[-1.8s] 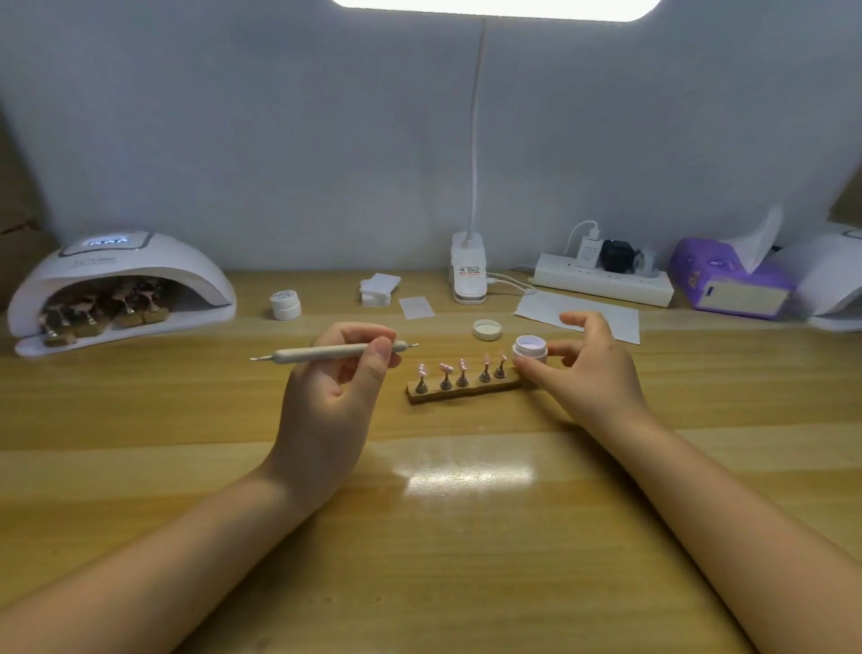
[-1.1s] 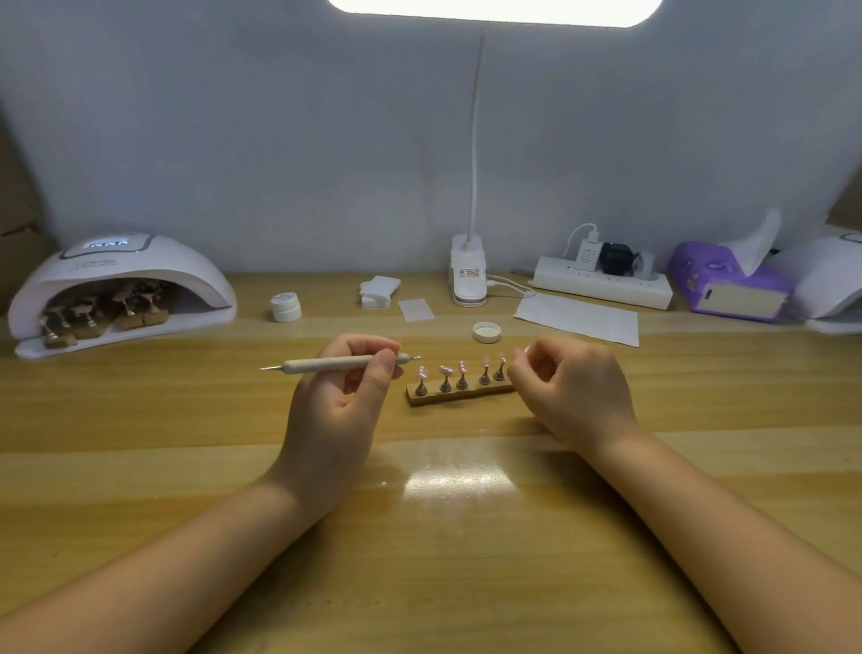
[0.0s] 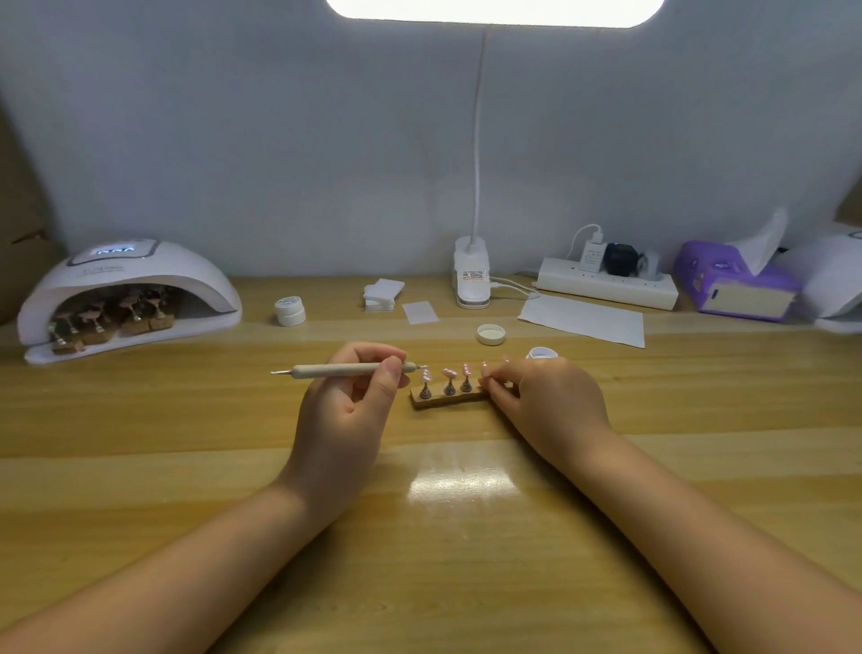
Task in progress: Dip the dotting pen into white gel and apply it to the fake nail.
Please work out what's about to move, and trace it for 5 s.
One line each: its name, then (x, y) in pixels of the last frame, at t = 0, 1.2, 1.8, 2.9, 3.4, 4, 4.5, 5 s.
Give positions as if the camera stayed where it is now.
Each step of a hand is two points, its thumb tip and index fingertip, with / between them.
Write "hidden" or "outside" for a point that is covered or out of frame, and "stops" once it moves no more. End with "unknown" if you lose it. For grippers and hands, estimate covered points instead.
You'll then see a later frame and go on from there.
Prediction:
white dotting pen: (349, 369) (325, 338) (332, 343) (334, 340) (335, 341) (333, 344) (336, 345) (326, 344)
pink fake nail on metal stand: (486, 373) (443, 341) stops
left hand: (395, 361)/(406, 356) (397, 316)/(412, 310) (403, 323)/(419, 313) (402, 322)/(416, 316) (404, 324)/(418, 318) (404, 327)/(417, 317) (404, 327)/(415, 318) (396, 322)/(409, 314)
right hand: (487, 367)/(481, 368) (444, 345)/(438, 339) stops

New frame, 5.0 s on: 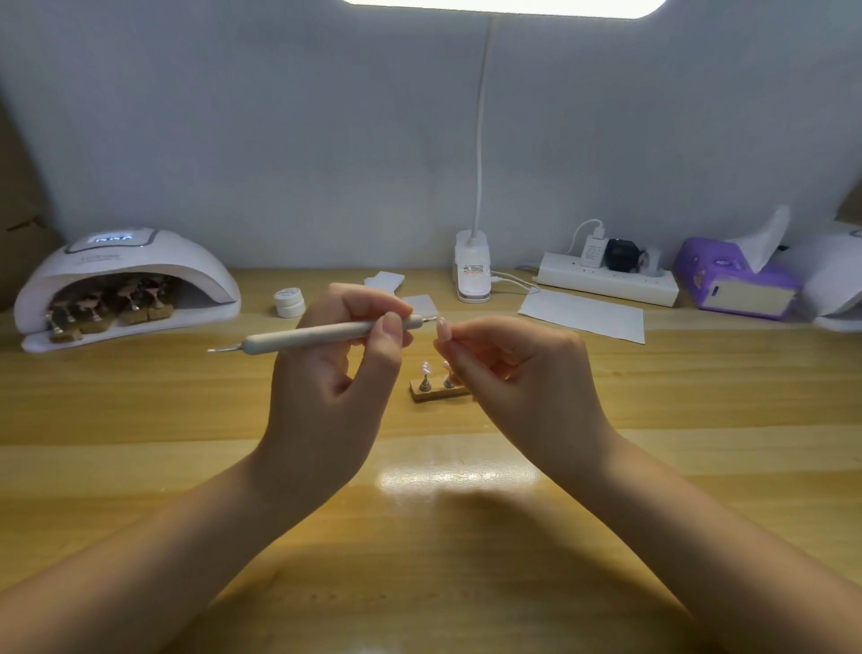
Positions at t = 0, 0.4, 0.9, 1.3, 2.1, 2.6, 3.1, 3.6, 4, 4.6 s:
white dotting pen: (327, 333) (335, 338) (333, 343) (348, 366) (356, 373) (357, 373) (336, 315) (355, 313) (357, 316) (334, 298)
small open white gel jar: hidden hidden hidden hidden (545, 352) (540, 357) (473, 337) (442, 350) (440, 351) (444, 342)
pink fake nail on metal stand: (443, 333) (443, 332) (477, 322) (491, 358) (487, 367) stops
left hand: (398, 312)/(411, 304) (405, 320)/(420, 315) (399, 323)/(411, 315) (402, 350)/(409, 347) (412, 362)/(419, 356) (411, 361)/(419, 357) (401, 309)/(411, 310) (416, 314)/(428, 325) (416, 316)/(426, 329) (365, 277)/(394, 299)
right hand: (442, 339)/(438, 335) (443, 340)/(436, 333) (472, 336)/(470, 328) (488, 359)/(488, 364) (526, 339)/(540, 323) (525, 359)/(558, 315) (451, 365)/(490, 284) (426, 383)/(459, 290) (423, 386)/(456, 294) (423, 369)/(465, 285)

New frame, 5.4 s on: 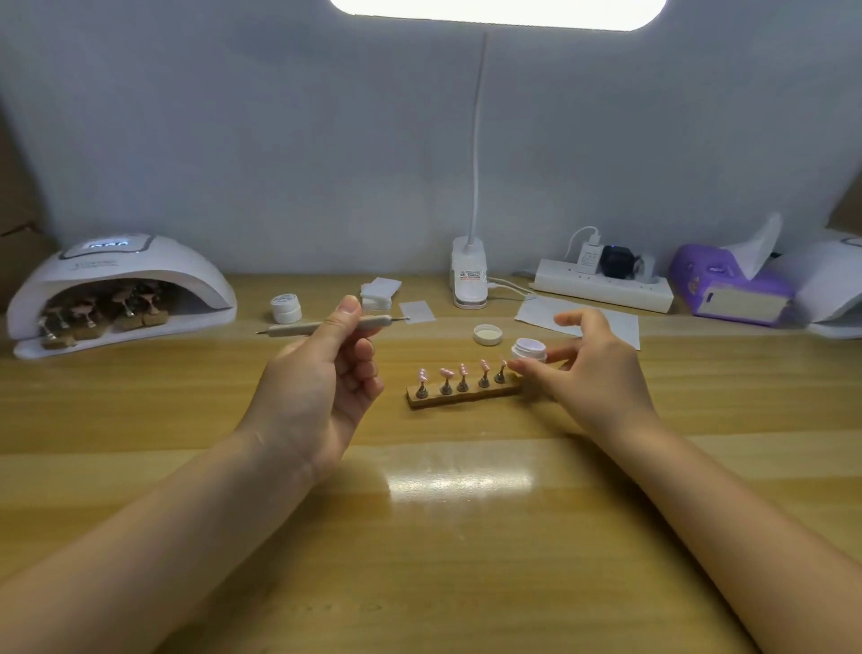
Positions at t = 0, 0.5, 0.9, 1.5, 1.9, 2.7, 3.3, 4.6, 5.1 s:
white dotting pen: (334, 325) (338, 353) (327, 365) (334, 365) (333, 345) (315, 327) (320, 327) (327, 328) (319, 325)
pink fake nail on metal stand: (483, 375) (483, 375) (483, 375) (484, 374) (492, 356) (443, 331) stops
left hand: (358, 296)/(383, 319) (365, 325)/(393, 347) (353, 341)/(375, 357) (359, 345)/(379, 360) (361, 329)/(388, 348) (391, 311)/(409, 308) (397, 314)/(415, 311) (395, 313)/(414, 315) (388, 311)/(407, 310)
right hand: (508, 357)/(551, 310) (529, 373)/(557, 326) (488, 382)/(495, 381) (484, 371)/(476, 369) (488, 363)/(484, 362) (441, 341)/(435, 333) stops

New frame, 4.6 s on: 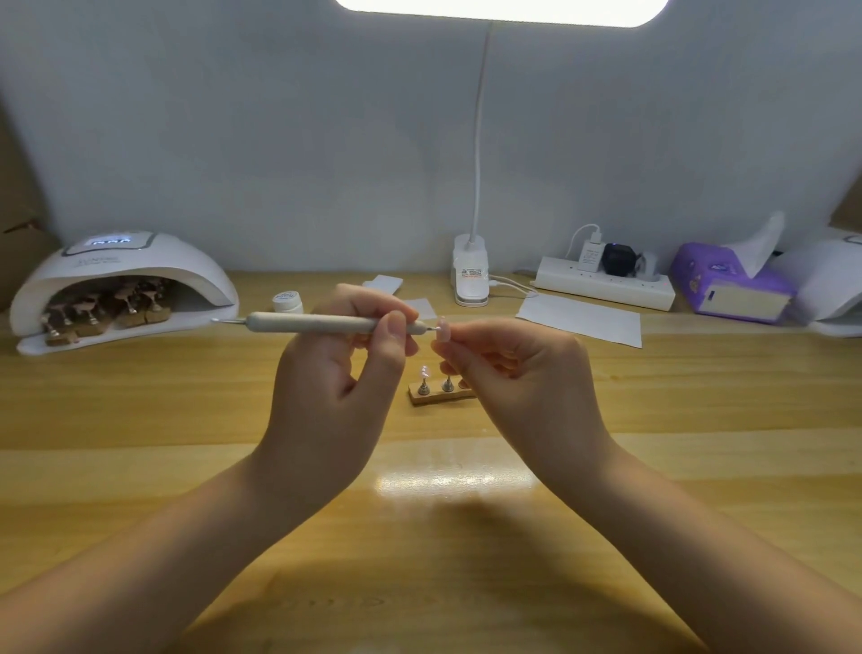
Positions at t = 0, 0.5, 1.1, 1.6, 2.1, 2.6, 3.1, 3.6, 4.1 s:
white dotting pen: (330, 324) (323, 320) (333, 325) (333, 328) (328, 325) (343, 357) (351, 366) stops
pink fake nail on metal stand: (443, 332) (446, 328) (444, 330) (445, 330) (448, 328) (488, 341) (486, 370) stops
left hand: (398, 309)/(416, 311) (391, 307)/(410, 305) (401, 314)/(418, 315) (401, 316)/(419, 313) (397, 312)/(416, 313) (400, 347)/(410, 349) (399, 362)/(415, 363) stops
right hand: (442, 341)/(435, 328) (444, 339)/(436, 331) (440, 343)/(435, 333) (441, 345)/(436, 332) (443, 345)/(438, 330) (481, 348)/(481, 343) (478, 367)/(479, 366) (534, 362)/(561, 293) (523, 366)/(556, 313)

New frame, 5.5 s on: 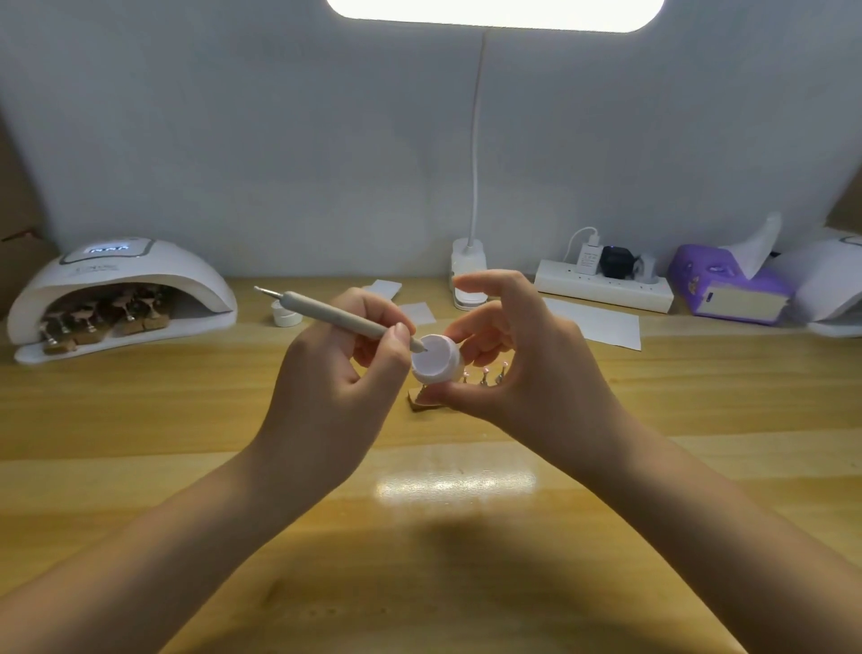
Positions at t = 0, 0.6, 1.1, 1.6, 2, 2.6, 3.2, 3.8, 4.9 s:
white dotting pen: (346, 321) (326, 304) (330, 312) (341, 295) (355, 305) (337, 299) (346, 321) (347, 359) (341, 361)
small open white gel jar: (435, 360) (439, 351) (457, 346) (444, 353) (443, 355) (439, 357) (459, 355) (545, 363) (543, 355)
left hand: (408, 324)/(418, 334) (353, 280)/(367, 302) (345, 276)/(366, 310) (399, 295)/(407, 315) (412, 309)/(417, 326) (372, 281)/(389, 314) (373, 295)/(389, 318) (380, 354)/(398, 356) (376, 355)/(389, 357)
right hand: (413, 397)/(444, 281) (415, 385)/(458, 278) (433, 373)/(478, 277) (420, 389)/(463, 279) (417, 393)/(458, 283) (414, 392)/(455, 289) (437, 380)/(484, 295) (526, 369)/(570, 332) (499, 368)/(493, 366)

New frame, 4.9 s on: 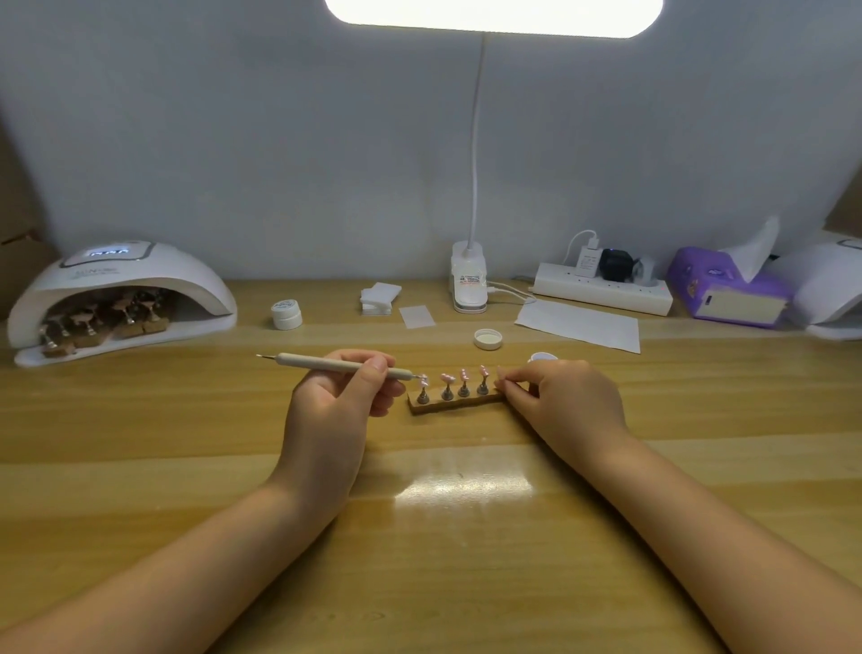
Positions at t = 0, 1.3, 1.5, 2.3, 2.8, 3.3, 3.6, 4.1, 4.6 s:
white dotting pen: (341, 365) (327, 334) (329, 333) (328, 333) (328, 336) (328, 335) (325, 339) (332, 339) (330, 332)
pink fake nail on metal stand: (501, 379) (447, 330) (448, 330) (449, 330) (448, 329) (448, 328) (450, 327) (450, 327) (460, 321)
left hand: (376, 359)/(389, 361) (404, 314)/(415, 303) (403, 314)/(414, 303) (400, 311)/(411, 303) (400, 316)/(415, 309) (400, 317)/(412, 308) (397, 320)/(409, 312) (403, 319)/(416, 313) (399, 313)/(408, 310)
right hand: (499, 372)/(492, 369) (445, 334)/(441, 334) (447, 334)/(441, 334) (447, 335)/(442, 336) (447, 337)/(439, 335) (445, 336)/(441, 337) (448, 334)/(441, 333) (447, 334)/(440, 332) (454, 332)/(451, 325)

